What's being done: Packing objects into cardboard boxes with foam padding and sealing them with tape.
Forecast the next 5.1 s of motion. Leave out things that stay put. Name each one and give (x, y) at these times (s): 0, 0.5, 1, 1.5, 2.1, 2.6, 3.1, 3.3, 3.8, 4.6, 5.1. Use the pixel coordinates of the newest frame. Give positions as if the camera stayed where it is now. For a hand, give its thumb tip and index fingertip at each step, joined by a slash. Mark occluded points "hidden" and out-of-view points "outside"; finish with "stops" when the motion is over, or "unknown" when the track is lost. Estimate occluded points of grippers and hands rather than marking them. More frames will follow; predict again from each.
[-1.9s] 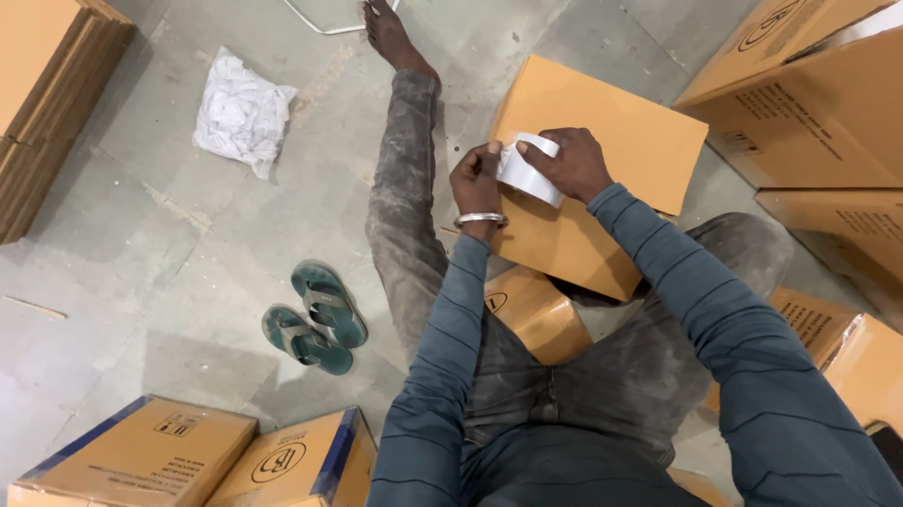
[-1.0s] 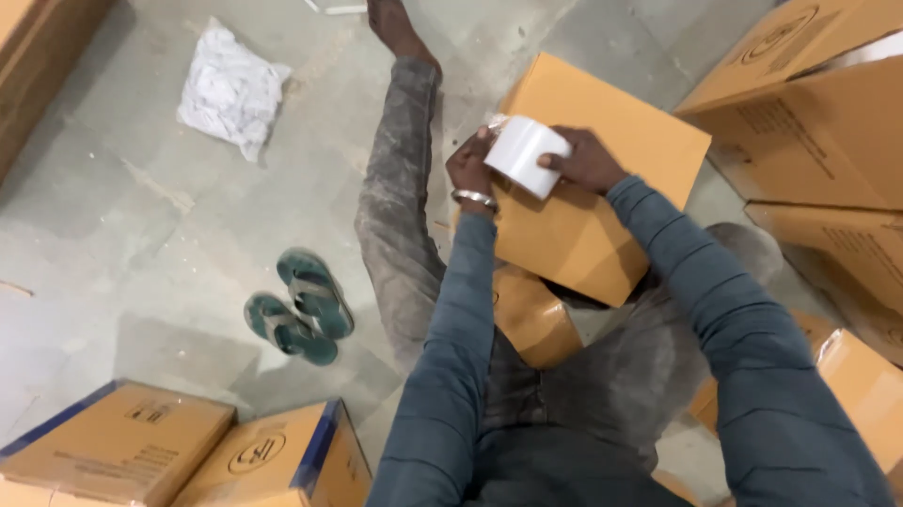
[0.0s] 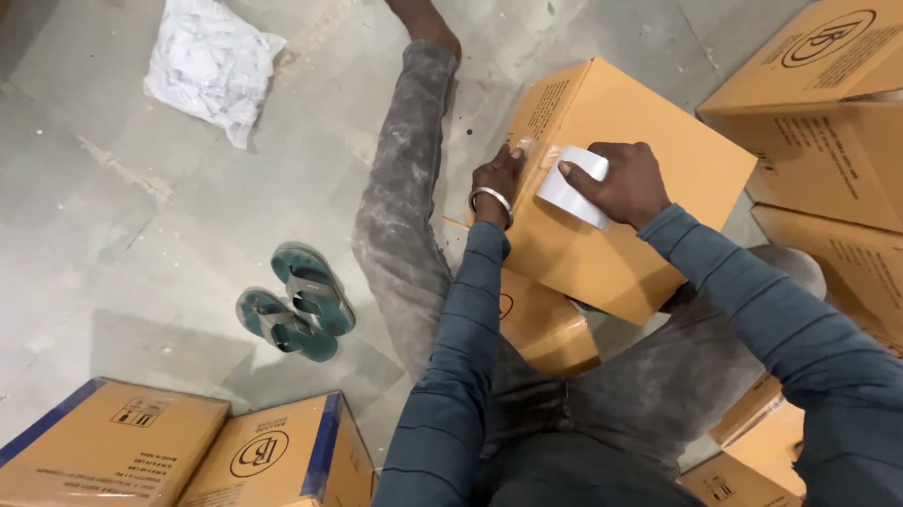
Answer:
tan cardboard box: (614, 190) (615, 191) (610, 187) (616, 184) (588, 149) (571, 147) (567, 145) (582, 146) (625, 141) (645, 116) (635, 103)
roll of clear packing tape: (576, 187) (576, 175) (555, 174) (582, 194) (662, 227) (646, 237) (632, 231) (636, 229) (618, 224) (576, 222) (569, 213)
left hand: (520, 146)/(520, 146) (519, 138)/(530, 125) (523, 129)/(515, 101) (542, 85)/(498, 81) (501, 55)/(454, 105) (495, 42)/(448, 78) (504, 60)/(465, 25) (542, 93)/(518, 45) (622, 152)/(624, 106) (633, 164)/(644, 110) (620, 164)/(647, 122)
right hand: (562, 165)/(584, 158) (562, 151)/(584, 147) (537, 163)/(554, 161) (585, 196)/(579, 165) (646, 223)/(656, 206) (634, 231)/(637, 214) (618, 222)/(624, 204) (624, 214)/(628, 197) (607, 210)/(615, 197) (569, 212)/(573, 211) (567, 195)/(566, 183)

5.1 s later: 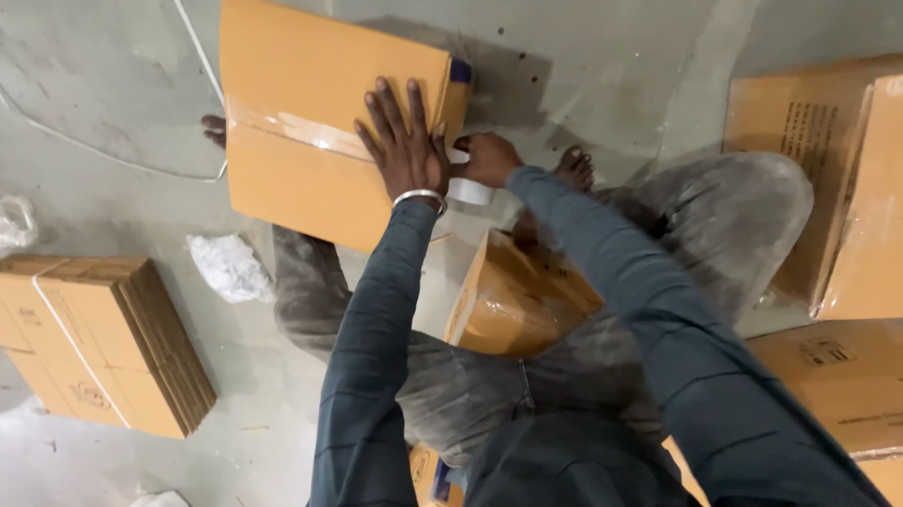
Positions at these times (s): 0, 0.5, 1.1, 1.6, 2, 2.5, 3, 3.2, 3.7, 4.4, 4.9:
tan cardboard box: (339, 124) (333, 125) (328, 122) (330, 118) (332, 104) (341, 116) (345, 134) (349, 149) (302, 164) (349, 185) (349, 164)
roll of clear packing tape: (471, 177) (473, 176) (468, 184) (472, 186) (514, 148) (469, 168) (471, 66) (450, 57) (405, 140) (444, 186) (413, 177)
left hand: (442, 121)/(410, 77) (450, 158)/(445, 145) (454, 142)/(452, 145) (467, 148)/(461, 143) (465, 144)/(467, 128) (266, 89)/(212, 88) (301, 169)/(248, 182) (317, 197)/(274, 224) (374, 118)/(376, 95) (306, 3)/(310, 13) outside/(310, 18)
right hand: (442, 175)/(453, 148) (446, 162)/(451, 145) (453, 160)/(456, 143) (462, 155)/(467, 147) (516, 130)/(515, 127) (471, 156)/(480, 145) (469, 58)/(472, 41) (449, 44)/(448, 20) (399, 150)/(378, 98) (419, 228)/(411, 153) (410, 217)/(399, 150)

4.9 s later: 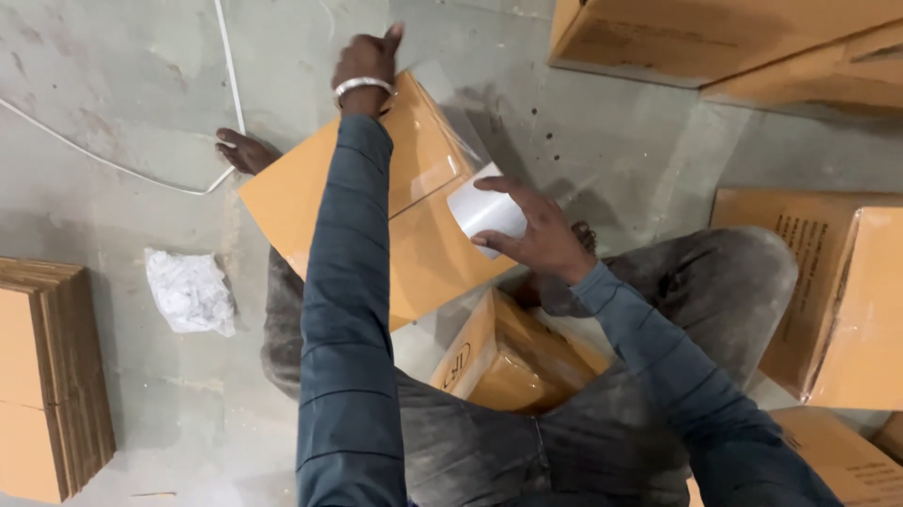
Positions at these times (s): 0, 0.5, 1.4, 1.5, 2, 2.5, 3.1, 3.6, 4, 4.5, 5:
tan cardboard box: (388, 200) (402, 199) (400, 193) (402, 192) (386, 205) (397, 198) (369, 236) (375, 247) (367, 232) (365, 216) (372, 207)
roll of clear packing tape: (487, 210) (547, 271) (536, 261) (535, 263) (532, 266) (534, 261) (531, 251) (527, 264) (529, 246) (517, 244) (532, 246)
left hand: (408, 54)/(388, 74) (418, 36)/(404, 73) (490, 200)/(500, 170) (507, 239)/(519, 216) (422, 82)/(389, 49) (468, 138)/(455, 134) (524, 235)/(514, 228) (517, 247)/(509, 237) (522, 255)/(521, 232) (523, 230)/(519, 224) (537, 212)/(528, 208)
right hand: (476, 245)/(481, 185) (539, 286)/(537, 263) (520, 258)/(522, 256) (519, 259)/(523, 257) (514, 262)/(514, 259) (514, 254)/(518, 250) (509, 242)/(513, 233) (510, 263)/(506, 249) (511, 255)/(521, 218) (512, 232)/(519, 210) (533, 221)/(534, 218)

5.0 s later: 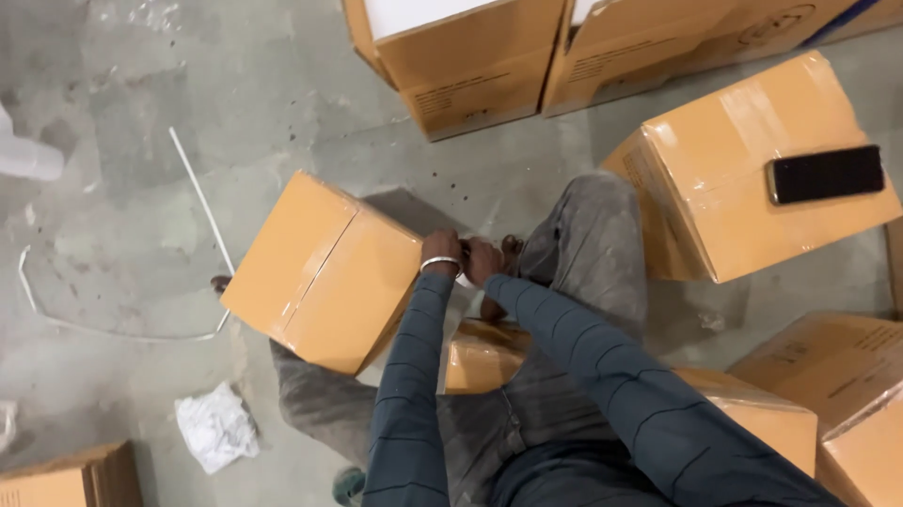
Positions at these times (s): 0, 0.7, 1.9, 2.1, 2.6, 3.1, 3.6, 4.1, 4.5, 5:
tan cardboard box: (325, 272) (321, 269) (313, 254) (313, 254) (313, 254) (329, 261) (323, 260) (323, 247) stops
roll of clear packing tape: (467, 272) (489, 244) (456, 198) (378, 249) (352, 284) (327, 277) (326, 277) (373, 292) (381, 290) (407, 294)
left hand: (457, 243)/(451, 244) (451, 240)/(452, 240) (447, 229)/(433, 211) (381, 247)/(362, 233) (250, 227)/(253, 234) (258, 220)/(263, 236) (271, 206)/(281, 231) (261, 196)/(274, 221) stops
right hand: (457, 250)/(460, 251) (471, 252)/(472, 248) (456, 192)/(454, 194) (372, 236)/(367, 236) (331, 302)/(307, 244) (327, 298)/(319, 263) (332, 297)/(324, 267) (360, 295)/(363, 287) (370, 296)/(372, 290) (402, 300)/(406, 297)

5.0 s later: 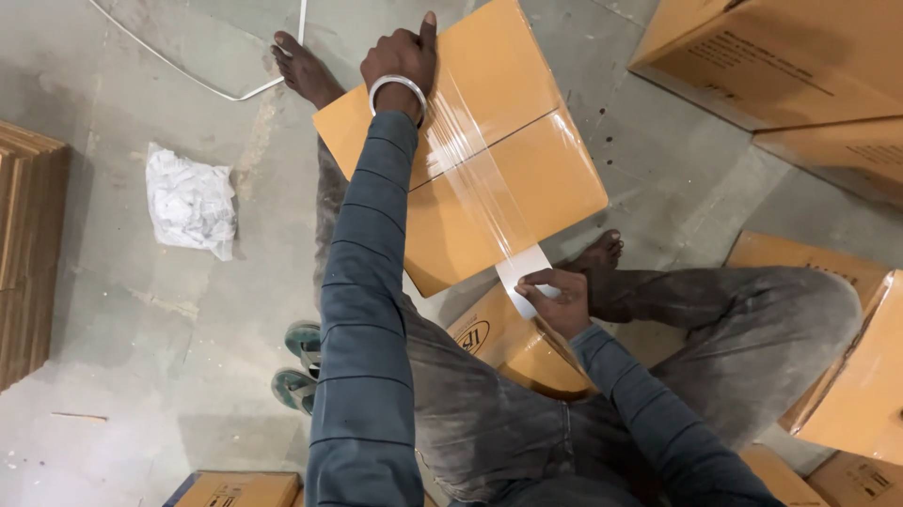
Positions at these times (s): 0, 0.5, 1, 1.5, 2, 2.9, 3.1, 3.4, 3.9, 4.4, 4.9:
tan cardboard box: (463, 145) (457, 146) (441, 159) (429, 122) (427, 123) (415, 123) (411, 114) (424, 108) (424, 108) (449, 104) (533, 102)
roll of clear packing tape: (526, 280) (517, 274) (514, 275) (513, 223) (525, 221) (508, 247) (526, 256) (619, 223) (622, 213) (615, 217) (506, 226)
left hand: (429, 19)/(420, 56) (472, 78)/(430, 27) (531, 207)/(508, 152) (507, 224)/(511, 196) (515, 218)/(512, 197) (512, 202)/(507, 200) (510, 199)/(508, 198) (519, 231)/(533, 198) (511, 209)/(503, 196) (436, 187)/(355, 163) (476, 192)/(452, 159)
right hand: (517, 284)/(522, 282) (508, 257)/(513, 258) (501, 260)/(501, 254) (498, 226)/(504, 206) (510, 227)/(524, 194) (508, 222)/(511, 217) (533, 232)/(532, 226) (627, 201)/(626, 197) (632, 190)/(629, 187) (623, 195)/(618, 193) (511, 219)/(498, 193)

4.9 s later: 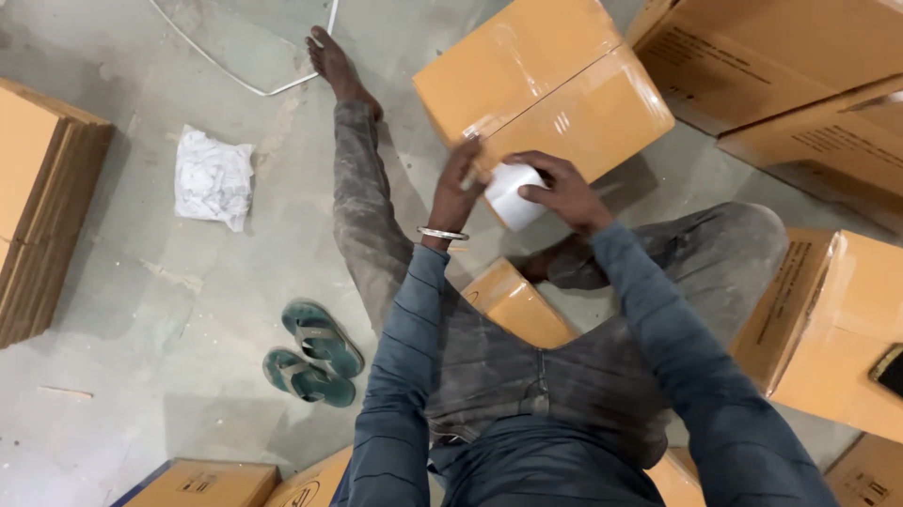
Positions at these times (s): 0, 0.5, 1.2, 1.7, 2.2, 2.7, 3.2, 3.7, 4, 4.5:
tan cardboard box: (543, 96) (543, 96) (547, 99) (537, 94) (541, 86) (539, 90) (543, 86) (540, 78) (555, 92) (557, 71)
roll of clear packing tape: (515, 194) (476, 169) (467, 160) (469, 164) (505, 213) (528, 246) (528, 249) (515, 242) (532, 228) hidden
left hand: (486, 172)/(466, 142) (435, 100)/(431, 105) (413, 83)/(392, 83) (400, 111)/(417, 117) (409, 77)/(414, 82) (409, 75)/(414, 79) (410, 69)/(422, 73) (476, 107)/(428, 108) (530, 206)/(477, 193) (531, 200)/(530, 181)
right hand: (520, 188)/(510, 165) (463, 183)/(474, 110) (454, 169)/(459, 133) (459, 171)/(462, 136) (500, 227)/(500, 183) (516, 238)/(521, 237) (516, 241)/(519, 241) (502, 229)/(505, 225) (519, 224)/(514, 222) (520, 202)/(533, 181)

